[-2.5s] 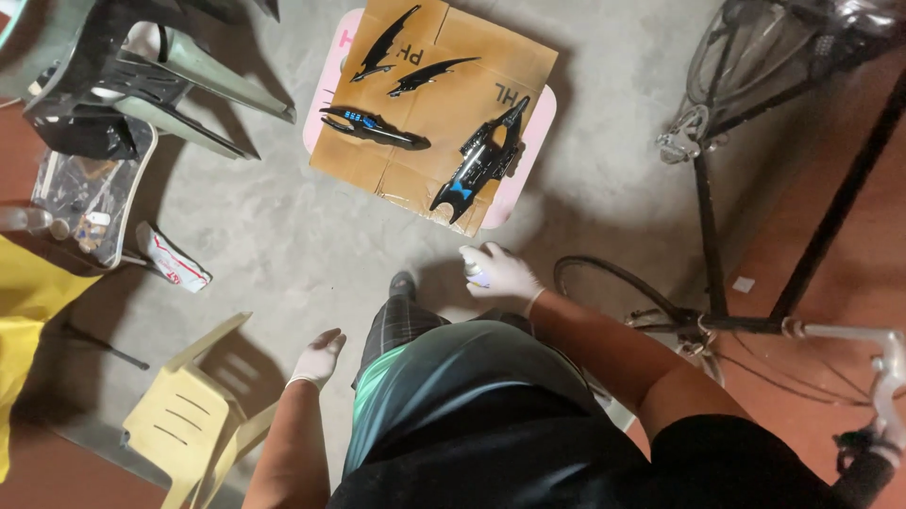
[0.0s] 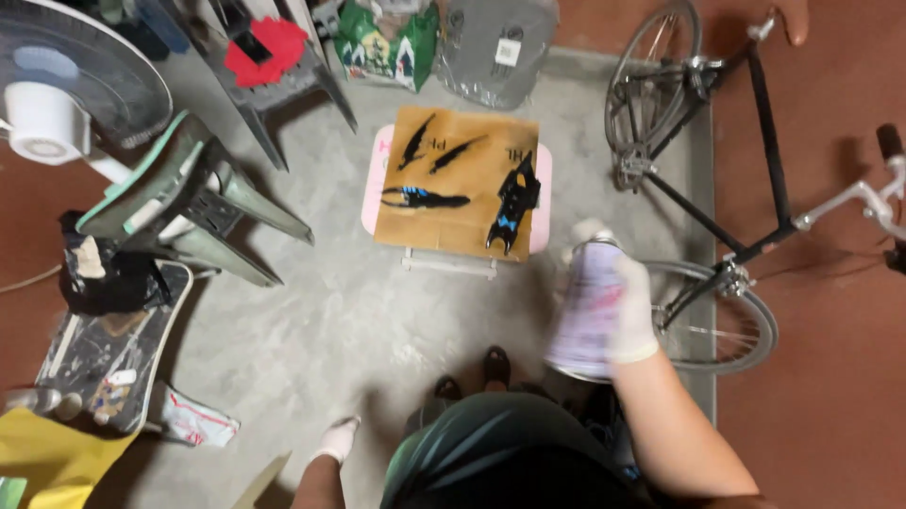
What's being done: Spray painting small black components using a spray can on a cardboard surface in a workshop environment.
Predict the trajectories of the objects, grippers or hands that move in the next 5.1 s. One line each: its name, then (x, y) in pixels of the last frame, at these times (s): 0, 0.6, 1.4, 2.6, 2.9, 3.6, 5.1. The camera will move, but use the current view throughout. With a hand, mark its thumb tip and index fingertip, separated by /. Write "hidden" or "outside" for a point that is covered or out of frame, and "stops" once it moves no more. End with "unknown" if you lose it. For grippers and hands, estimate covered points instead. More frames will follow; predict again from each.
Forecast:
lavender spray paint can: (589, 308) (654, 331) (622, 315) (564, 314) (537, 287) (564, 381) outside
left hand: (358, 418)/(356, 421) (361, 414)/(357, 417) (354, 428)/(352, 429) (353, 424)/(351, 428) (353, 422)/(352, 424) (363, 391)/(358, 392) (425, 420)/(415, 411)
right hand: (590, 250)/(581, 245) (641, 271)/(653, 260) (619, 264)/(642, 244) (556, 272)/(583, 231) (526, 285)/(552, 242) (560, 348)/(584, 314) (659, 490)/(703, 469)

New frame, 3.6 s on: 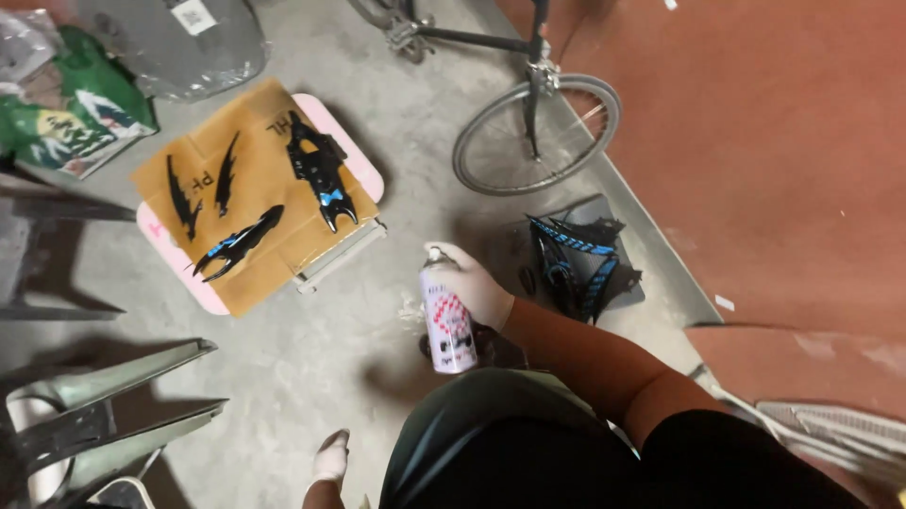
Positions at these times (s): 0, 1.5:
lavender spray paint can: (447, 314) (606, 332)
left hand: (346, 430)/(346, 430) (410, 403)/(401, 400)
right hand: (419, 294)/(419, 243) (584, 318)/(604, 270)

